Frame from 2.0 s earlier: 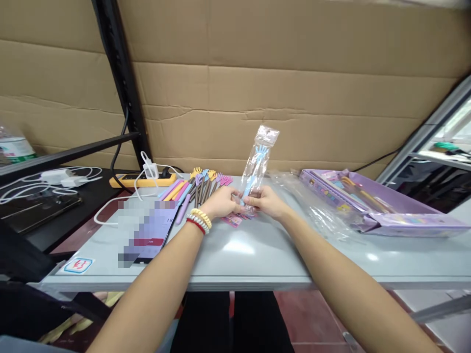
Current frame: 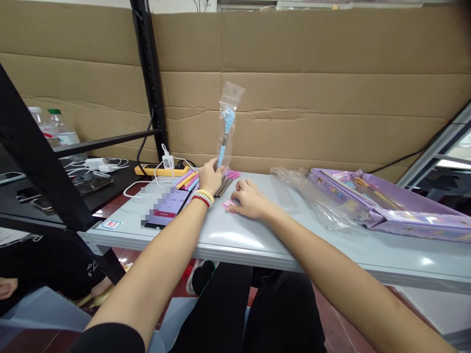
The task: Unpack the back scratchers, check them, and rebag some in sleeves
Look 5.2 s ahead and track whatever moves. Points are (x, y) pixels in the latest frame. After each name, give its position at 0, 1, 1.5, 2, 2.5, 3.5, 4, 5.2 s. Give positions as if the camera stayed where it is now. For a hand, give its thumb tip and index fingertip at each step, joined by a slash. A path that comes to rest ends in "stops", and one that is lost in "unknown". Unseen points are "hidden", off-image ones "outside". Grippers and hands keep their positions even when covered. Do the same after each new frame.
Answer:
blue back scratcher in clear sleeve: (226, 132) (262, 163) (263, 167) (264, 170) (261, 171) (260, 171) (260, 174) (261, 178)
small pink label card: hidden (294, 144) (302, 152) (309, 158) (299, 161) (297, 159) (295, 162) (295, 166)
left hand: (222, 168)/(221, 161) (231, 179)/(238, 173) (230, 181)/(236, 175) (227, 184)/(233, 180) (228, 184)/(235, 180) (231, 187)/(236, 184) (232, 188)/(236, 186) unknown
right hand: (226, 209)/(233, 203) (296, 158)/(295, 162) (304, 154)/(308, 160) (309, 159)/(309, 157) (290, 164)/(301, 154) (320, 153)/(299, 157) (301, 157)/(297, 161) (290, 163)/(292, 165)

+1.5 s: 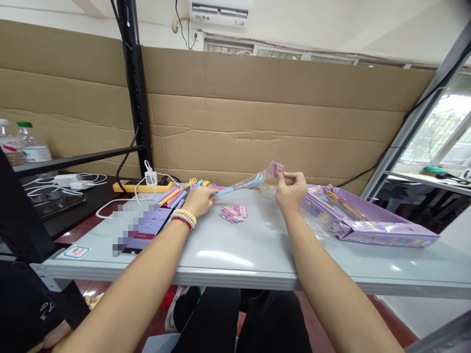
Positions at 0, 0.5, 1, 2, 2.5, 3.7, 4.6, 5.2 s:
blue back scratcher in clear sleeve: (245, 183) (246, 186) (243, 188) (242, 188) (243, 190) (243, 194) (233, 187) (235, 193)
small pink label card: (278, 170) (285, 175) (276, 178) (274, 177) (273, 178) (273, 183) (233, 155) (239, 157)
left hand: (214, 198)/(220, 192) (211, 200)/(217, 196) (212, 201)/(219, 196) (215, 204)/(220, 200) (215, 205)/(220, 203) unknown
right hand: (280, 172)/(283, 177) (285, 176)/(285, 174) (269, 181)/(278, 172) (292, 172)/(275, 174) (278, 174)/(275, 177) (269, 180)/(271, 181) (231, 234)/(235, 229) (231, 246)/(233, 244)

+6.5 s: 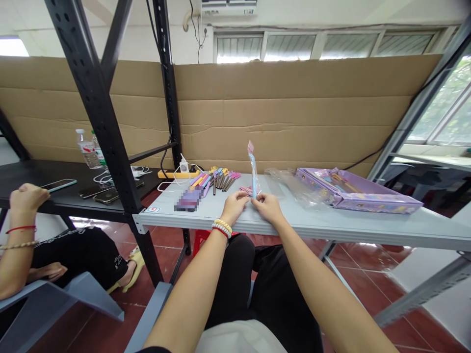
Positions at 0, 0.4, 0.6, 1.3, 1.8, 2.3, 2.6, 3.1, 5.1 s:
blue back scratcher in clear sleeve: (254, 173) (279, 158) (312, 153) hidden hidden hidden hidden hidden hidden
small pink label card: (250, 147) (280, 130) (305, 129) hidden hidden hidden hidden hidden hidden
empty clear plastic sleeve: hidden hidden (274, 187) (274, 187) hidden hidden hidden hidden (224, 158)
left hand: (249, 199)/(250, 195) (246, 199)/(247, 196) (247, 199)/(248, 197) (249, 200)/(250, 199) (250, 201)/(251, 201) (242, 185)/(243, 186) (232, 187)/(235, 185) (235, 191)/(231, 190) (223, 155)/(225, 161)
right hand: (252, 199)/(257, 204) (275, 186)/(276, 190) (311, 179)/(314, 181) unknown

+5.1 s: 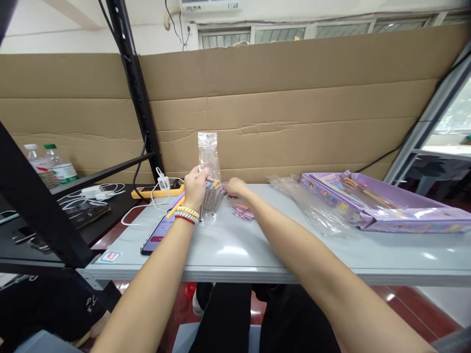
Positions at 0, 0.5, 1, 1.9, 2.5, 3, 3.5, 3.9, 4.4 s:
empty clear plastic sleeve: (210, 174) (224, 195) (241, 243) hidden hidden hidden hidden hidden hidden
pink telescopic back scratcher: (224, 187) (248, 179) (251, 180) (272, 166) (265, 211) (299, 233) (281, 242) (264, 194) (278, 182)
left hand: (209, 170)/(211, 178) (226, 186)/(226, 191) (234, 194)/(232, 200) (229, 192)/(231, 197) (241, 230)/(234, 236) (170, 273)/(155, 283) (198, 283)/(184, 290) (244, 214)/(234, 217) (188, 200)/(187, 200)
right hand: (220, 190)/(224, 193) (240, 184)/(241, 185) (234, 195)/(248, 190) (266, 174)/(268, 185) (278, 200)/(278, 210) (360, 196)/(361, 203) (320, 210)/(319, 216) (246, 200)/(242, 199) (262, 179)/(264, 183)

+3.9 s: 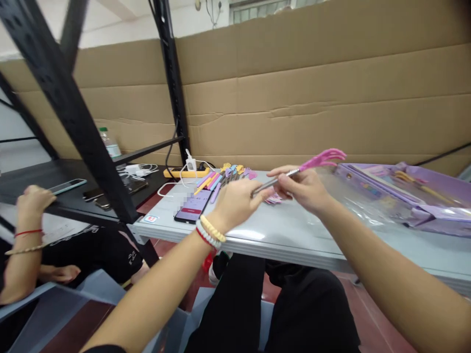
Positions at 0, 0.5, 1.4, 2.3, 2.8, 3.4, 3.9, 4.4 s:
pink telescopic back scratcher: (296, 172) (310, 165) (302, 169) (285, 180) (283, 180) (285, 178) stops
yellow handle grip: hidden hidden hidden hidden (209, 171) (224, 187) stops
left hand: (272, 190)/(260, 194) (213, 178)/(212, 179) (207, 182)/(202, 178) (213, 178)/(207, 175) (207, 183)/(200, 180) (210, 179)/(206, 177) (213, 185)/(214, 185) unknown
right hand: (276, 175)/(270, 176) (293, 162)/(294, 167) (289, 167)/(290, 176) (283, 176)/(282, 181) (282, 177)/(280, 183) (283, 175)/(283, 179) stops

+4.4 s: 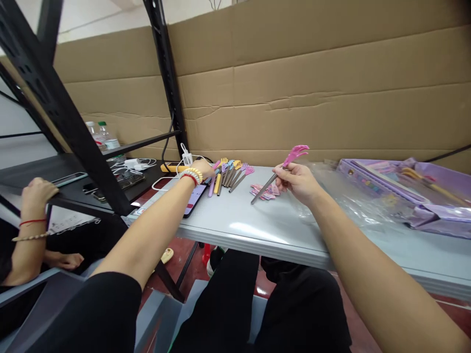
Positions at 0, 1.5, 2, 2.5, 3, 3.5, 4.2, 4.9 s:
pink telescopic back scratcher: (278, 172) (311, 167) (307, 166) (319, 164) (315, 186) (308, 201) (296, 222) (304, 233)
pink handle grip: hidden (255, 177) (253, 174) (262, 180) (257, 205) (258, 216) (263, 226) (261, 236)
right hand: (275, 168)/(276, 172) (316, 160)/(312, 164) (311, 161)/(310, 165) (332, 150)/(335, 153) (336, 154)/(328, 184) (320, 177)/(325, 199) (295, 202)/(307, 222) (341, 216)/(326, 227)

